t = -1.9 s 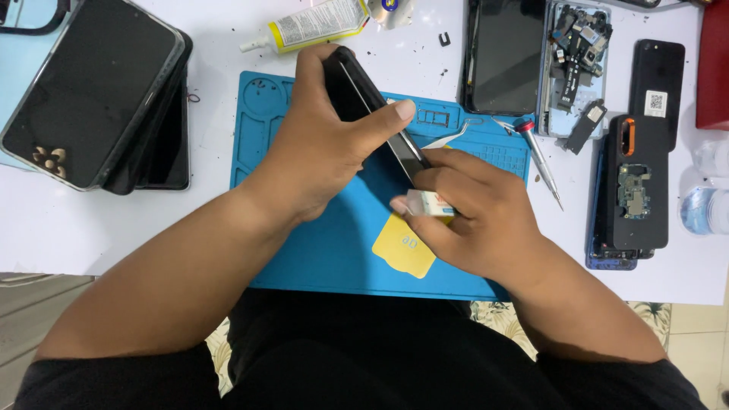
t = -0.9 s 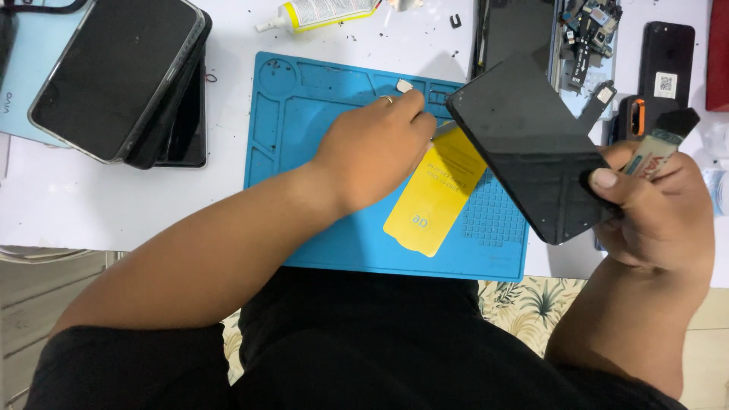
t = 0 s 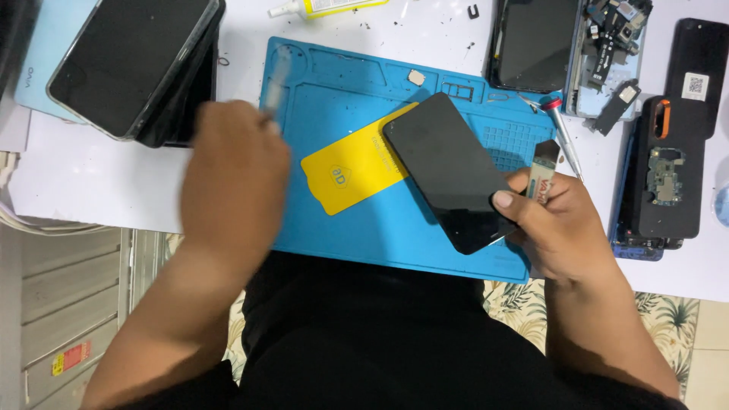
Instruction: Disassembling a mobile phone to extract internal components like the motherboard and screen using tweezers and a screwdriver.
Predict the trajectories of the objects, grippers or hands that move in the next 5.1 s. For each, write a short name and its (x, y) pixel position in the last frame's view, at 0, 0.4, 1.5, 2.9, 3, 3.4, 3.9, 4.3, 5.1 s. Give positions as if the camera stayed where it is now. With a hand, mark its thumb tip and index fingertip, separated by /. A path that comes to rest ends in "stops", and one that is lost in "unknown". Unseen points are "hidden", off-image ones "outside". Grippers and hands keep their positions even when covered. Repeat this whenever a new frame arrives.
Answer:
phone display panel: (451, 172) (509, 150) (491, 161) (442, 179) (445, 178) (441, 175) (442, 178) (433, 163) (417, 165)
phone body with battery: (451, 174) (506, 154) (491, 164) (437, 188) (437, 190) (434, 186) (437, 186) (424, 189) (433, 183)
flat metal pry tool: (542, 177) (607, 166) (591, 174) (526, 152) (536, 146) (547, 136) (539, 140) (557, 142) (488, 154)
curved metal tweezers: (275, 89) (327, 90) stops
yellow screen protector card: (362, 162) (362, 162) (263, 16) (265, 22) stops
left hand: (274, 132)/(263, 131) (312, 113)/(299, 118) (249, 5)/outside (386, 209)/(389, 138) (393, 212)/(388, 141) (381, 206)/(402, 133) (381, 210)/(405, 135) (387, 206)/(401, 134) (384, 213)/(409, 130)
right hand: (502, 192)/(510, 203) (558, 179)/(565, 190) (542, 190)/(548, 192) (491, 168)/(498, 187) (500, 163)/(499, 177) (555, 124)/(503, 134) (539, 156)/(492, 140) (569, 151)/(507, 119) (483, 164)/(484, 130)

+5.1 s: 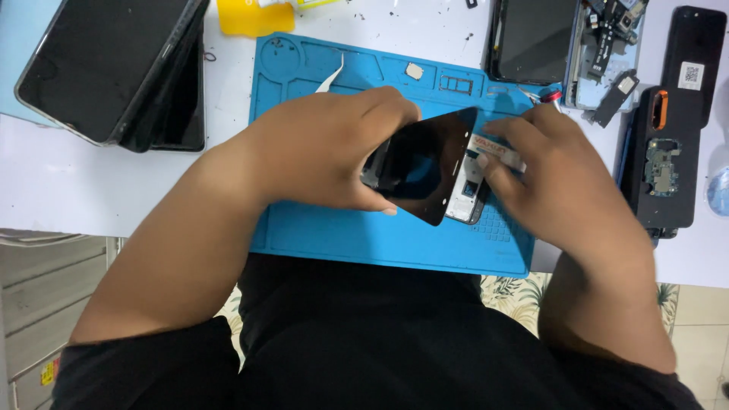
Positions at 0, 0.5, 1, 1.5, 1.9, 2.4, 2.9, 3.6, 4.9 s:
phone display panel: (421, 164) (432, 169) (427, 168) (419, 161) (392, 160) (382, 164) (377, 149) (377, 149) outside
phone body with battery: (439, 182) (449, 184) (447, 186) (436, 180) (423, 174) (428, 171) stops
curved metal tweezers: (328, 81) (328, 81) (408, 76) (488, 71) (552, 67) (547, 75) (540, 79) (539, 97) (590, 37)
left hand: (387, 215)/(412, 128) (392, 213)/(408, 125) (389, 213)/(400, 123) (392, 210)/(412, 123) (379, 209)/(401, 132) (391, 203)/(416, 132) (391, 202)/(412, 124) (392, 201)/(413, 125) (347, 36)/(368, 35)
right hand: (487, 161)/(487, 125) (370, 79)/(353, 59) (322, 93)/(323, 83) unknown

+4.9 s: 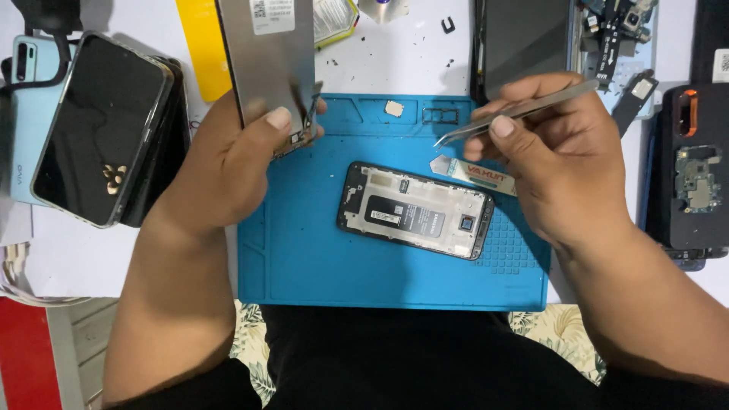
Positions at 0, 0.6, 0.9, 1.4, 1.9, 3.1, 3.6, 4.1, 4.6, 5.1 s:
phone display panel: (271, 57) (307, 67) (319, 71) (374, 72) (414, 53) (404, 68) stops
curved metal tweezers: (518, 110) (548, 104) (548, 110) (555, 113) (566, 114) (576, 97) (488, 157) (493, 155) (484, 157) (493, 163)
left hand: (289, 111)/(322, 94) (306, 96)/(312, 69) (319, 102)/(323, 68) (370, 100)/(380, 72) (414, 73)/(404, 39) (375, 253)/(394, 182) (372, 249)/(379, 176) (362, 206)/(345, 186) (282, 69)/(286, 77) (339, 123)/(322, 117)
right hand: (499, 123)/(511, 97) (534, 109)/(545, 82) (531, 119)/(541, 88) (540, 119)/(551, 88) (548, 121)/(559, 89) (556, 109)/(559, 72) (470, 173)/(481, 154) (503, 163)/(504, 153) (513, 156)/(514, 146) (494, 186)/(514, 162)

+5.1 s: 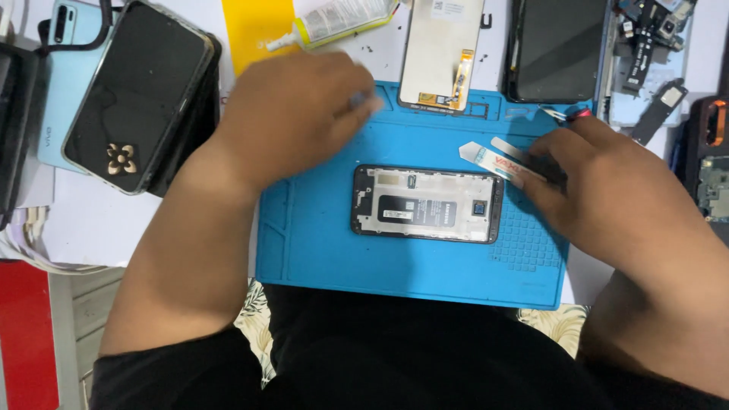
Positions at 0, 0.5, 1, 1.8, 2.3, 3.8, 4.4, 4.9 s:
flat metal pry tool: (501, 166) (501, 166) (501, 166) (501, 166) (501, 166) (432, 137) (320, 70) (307, 85)
curved metal tweezers: (522, 156) (528, 156) (528, 156) (528, 156) hidden (464, 123) hidden hidden
red-capped precision screwdriver: (581, 117) (581, 117) (585, 136) (531, 149) (530, 147) (537, 125) (580, 125) (515, 126)
left hand: (373, 105)/(355, 98) (393, 193)/(378, 166) (381, 228)/(393, 172) (368, 235)/(404, 177) (397, 234)/(392, 181) (442, 147)/(449, 119) (321, 84)/(318, 64) (369, 165)/(361, 97)
right hand: (520, 179)/(541, 157) (675, 149)/(685, 132) (596, 149)/(609, 155) (515, 187)/(539, 155) (517, 177)/(554, 175) (519, 126)/(502, 153) (618, 110)/(552, 120) (493, 136)/(560, 54)

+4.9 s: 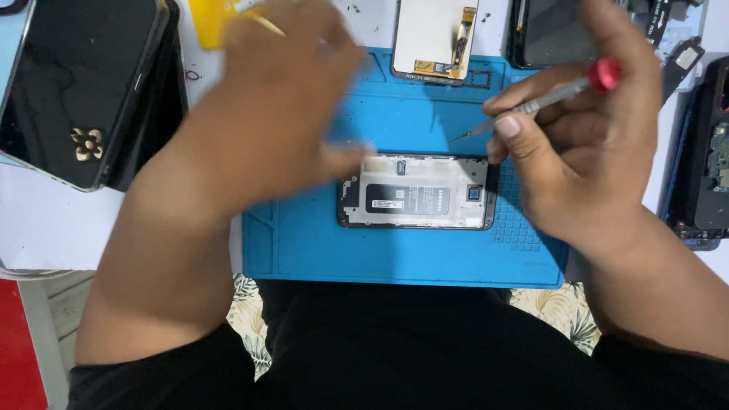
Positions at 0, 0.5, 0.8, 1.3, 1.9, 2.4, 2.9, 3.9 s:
phone body with battery: (417, 191) (429, 186) (429, 184) (429, 183) (428, 184) (430, 184) stops
flat metal pry tool: (288, 57) (274, 75) stops
red-capped precision screwdriver: (541, 102) (539, 102) (514, 126) (505, 129) (501, 135) hidden hidden hidden
left hand: (364, 148)/(352, 70) (379, 213)/(393, 162) (380, 228)/(399, 154) (379, 230)/(396, 150) (385, 227)/(388, 148) (382, 227)/(390, 152) (381, 227)/(401, 147) (381, 228)/(397, 153)
right hand: (506, 112)/(596, 11) (502, 114)/(611, 6) (488, 146)/(565, 51) (485, 146)/(544, 61) (479, 150)/(530, 75) (461, 156)/(458, 129) (446, 163)/(431, 162) (459, 164)/(439, 152)

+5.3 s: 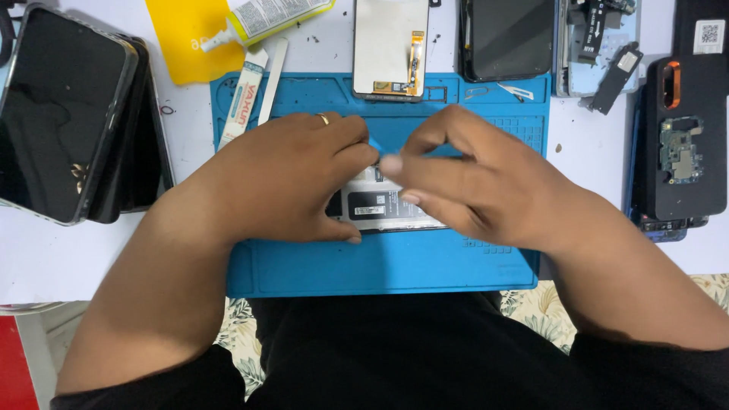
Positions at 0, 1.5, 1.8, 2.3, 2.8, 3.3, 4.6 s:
red-capped precision screwdriver: hidden (470, 133) (513, 98) (526, 86) (527, 83) (521, 90) (598, 63)
left hand: (354, 241)/(361, 170) (400, 178)/(397, 169) (366, 158)/(387, 172) (397, 145)/(397, 164) (357, 147)/(385, 156) (371, 126)/(387, 117) (297, 50)/(294, 53)
right hand: (418, 184)/(393, 155) (467, 143)/(490, 74) (494, 114)/(553, 21) (504, 94)/(573, 24) (509, 93)/(578, 23) (500, 101)/(570, 24) (607, 49)/(586, 40)

